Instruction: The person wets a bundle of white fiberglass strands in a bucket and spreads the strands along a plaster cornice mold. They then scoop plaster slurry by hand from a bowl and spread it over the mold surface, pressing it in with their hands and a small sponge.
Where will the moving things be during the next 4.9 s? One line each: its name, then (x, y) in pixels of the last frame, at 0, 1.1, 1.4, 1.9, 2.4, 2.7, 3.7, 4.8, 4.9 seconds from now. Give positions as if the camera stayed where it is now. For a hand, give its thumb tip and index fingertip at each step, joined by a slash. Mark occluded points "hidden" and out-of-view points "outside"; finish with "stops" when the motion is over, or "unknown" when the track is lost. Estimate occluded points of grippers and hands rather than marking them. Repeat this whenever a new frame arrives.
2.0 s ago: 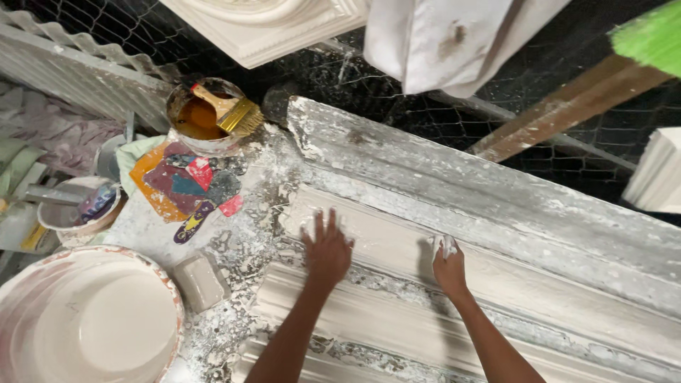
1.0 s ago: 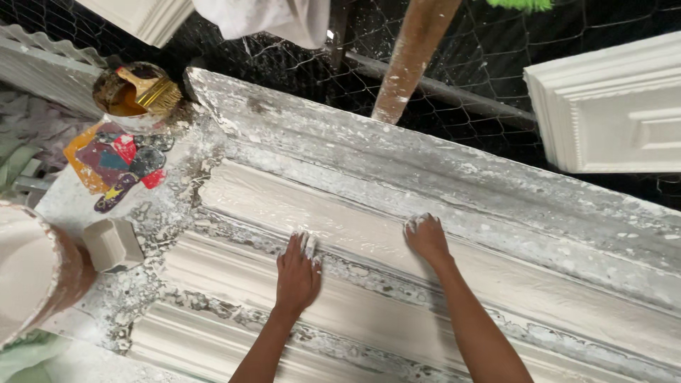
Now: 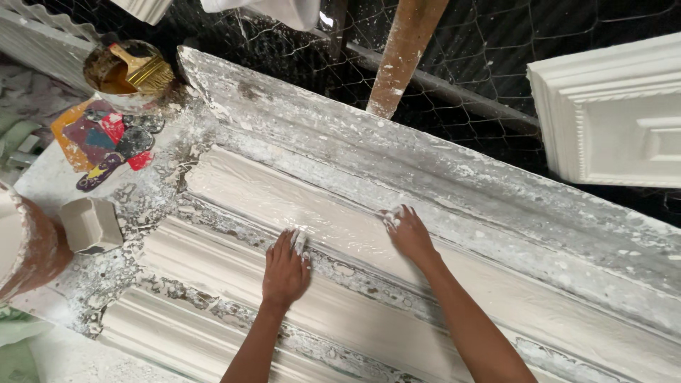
plaster-coated orange bucket: (21, 245) (21, 245) (21, 245) (21, 245) (21, 245) (21, 245) (21, 245) (46, 231) (49, 231)
left hand: (305, 258)/(299, 237) (305, 253)/(293, 233) (304, 252)/(290, 234) (304, 253)/(290, 234) (302, 253)/(288, 234) (304, 253)/(289, 234) (261, 259)/(247, 245) outside outside
right hand: (386, 223)/(384, 210) (389, 224)/(396, 212) (391, 229)/(396, 216) (398, 271)/(398, 251) (361, 240)/(375, 218) (426, 266)/(437, 244) (375, 239)/(377, 211) (60, 267)/(70, 249) (75, 264)/(86, 254)

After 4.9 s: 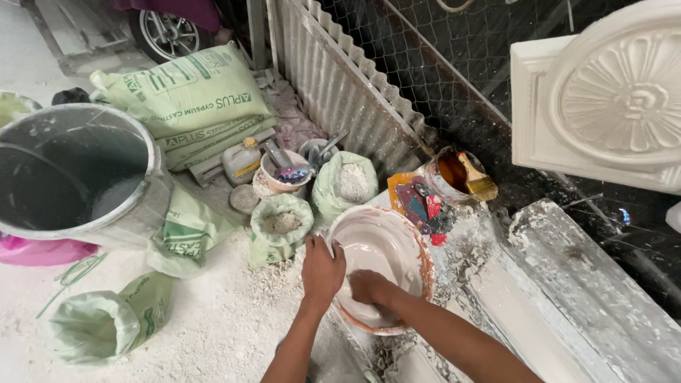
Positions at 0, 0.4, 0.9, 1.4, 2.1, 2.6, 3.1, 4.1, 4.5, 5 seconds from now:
left hand: (335, 243)/(324, 243) (335, 246)/(324, 246) (335, 245)/(323, 245) (335, 248)/(324, 249) (336, 251)/(319, 247) (336, 252)/(320, 246) stops
right hand: (351, 290)/(351, 282) (353, 275)/(354, 273) (358, 278)/(356, 275) (365, 284)/(363, 280) (367, 278)/(365, 274) (367, 278)/(364, 275) (357, 288)/(351, 287) (349, 276)/(350, 272) (366, 273)/(366, 273) (363, 284)/(359, 281)

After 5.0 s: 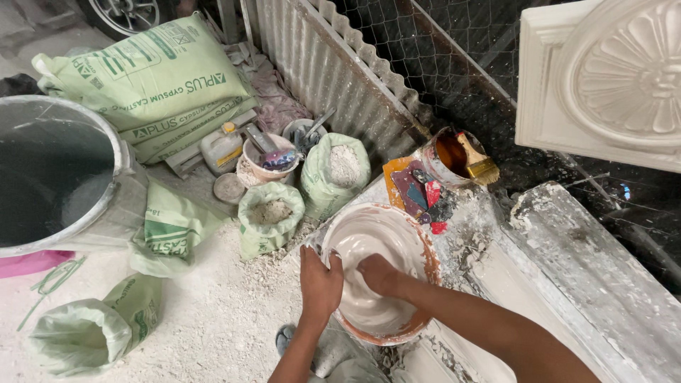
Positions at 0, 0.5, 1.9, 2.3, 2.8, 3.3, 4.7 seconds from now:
left hand: (334, 253)/(308, 246) (332, 253)/(311, 244) (337, 259)/(324, 250) (337, 257)/(321, 250) (335, 256)/(325, 248) (333, 257)/(324, 255) (332, 258)/(321, 254)
right hand: (361, 276)/(356, 273) (364, 291)/(362, 285) (348, 271)/(349, 267) (384, 303)/(385, 300) (345, 285)/(349, 283) (352, 285)/(353, 285) (346, 271)/(346, 269)

